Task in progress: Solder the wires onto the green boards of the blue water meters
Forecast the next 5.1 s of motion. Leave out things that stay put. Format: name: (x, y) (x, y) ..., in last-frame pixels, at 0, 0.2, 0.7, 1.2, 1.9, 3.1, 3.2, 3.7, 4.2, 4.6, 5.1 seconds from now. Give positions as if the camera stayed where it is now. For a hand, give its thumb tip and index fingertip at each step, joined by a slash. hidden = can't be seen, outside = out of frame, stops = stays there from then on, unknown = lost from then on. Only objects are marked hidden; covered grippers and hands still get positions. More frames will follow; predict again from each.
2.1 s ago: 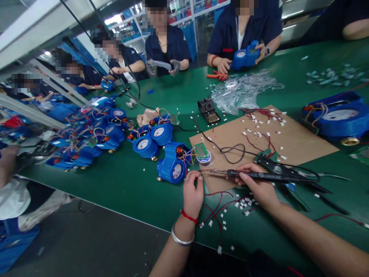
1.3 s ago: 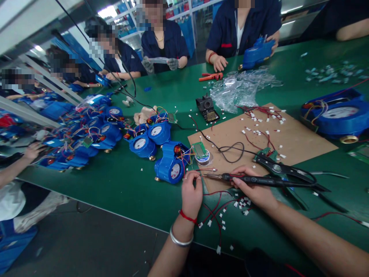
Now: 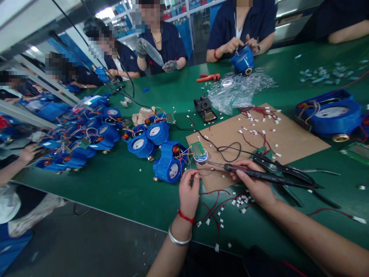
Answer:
black soldering iron: (258, 175) (258, 174) (259, 174) (257, 175) (255, 179) (255, 179) (255, 179) (255, 178) (252, 182) (241, 165) (208, 151)
right hand: (237, 171)/(235, 166) (237, 170)/(236, 165) (237, 171)/(235, 166) (236, 173)/(234, 170) (232, 178)/(232, 175) (232, 177)/(232, 175) (231, 177)/(232, 175) (231, 178)/(231, 175) (233, 180)/(230, 171) (228, 164)/(229, 156) (202, 154)/(201, 143)

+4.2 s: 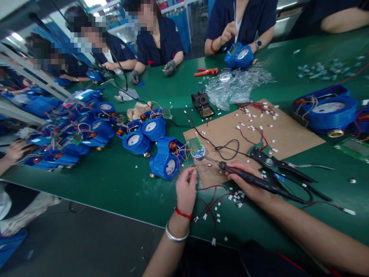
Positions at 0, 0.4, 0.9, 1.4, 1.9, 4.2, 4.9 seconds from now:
black soldering iron: (249, 177) (239, 160) (205, 147) (206, 148) (205, 146) (237, 103) (243, 111)
thin red and black meter wires: (187, 168) (185, 166) (186, 168) (181, 153) (178, 154) (177, 159) (178, 159)
left hand: (195, 172)/(196, 170) (189, 171)/(194, 173) (195, 174)/(198, 174) (189, 153)/(190, 146) (190, 156)/(192, 155) stops
right hand: (230, 176)/(227, 167) (225, 159)/(227, 151) (199, 150)/(198, 138) (200, 150)/(197, 139) (199, 150)/(197, 139) (223, 104)/(223, 107) (241, 107)/(239, 110)

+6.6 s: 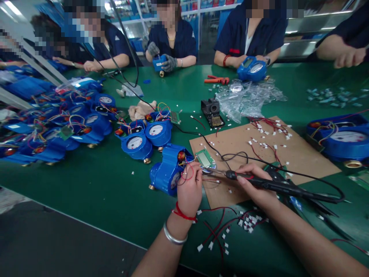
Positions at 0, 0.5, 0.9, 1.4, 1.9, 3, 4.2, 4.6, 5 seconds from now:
black soldering iron: (262, 183) (262, 184) (260, 188) (261, 188) hidden (207, 182) (249, 177) (268, 173) (269, 171)

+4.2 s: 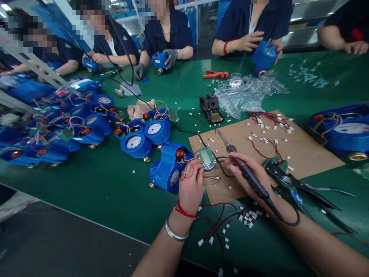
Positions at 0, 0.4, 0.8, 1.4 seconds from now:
black soldering iron: (248, 173) (267, 169) (268, 166) (262, 169)
right hand: (231, 169)/(230, 156) (247, 162)/(248, 150) (248, 161)/(248, 163) (241, 165)/(241, 167)

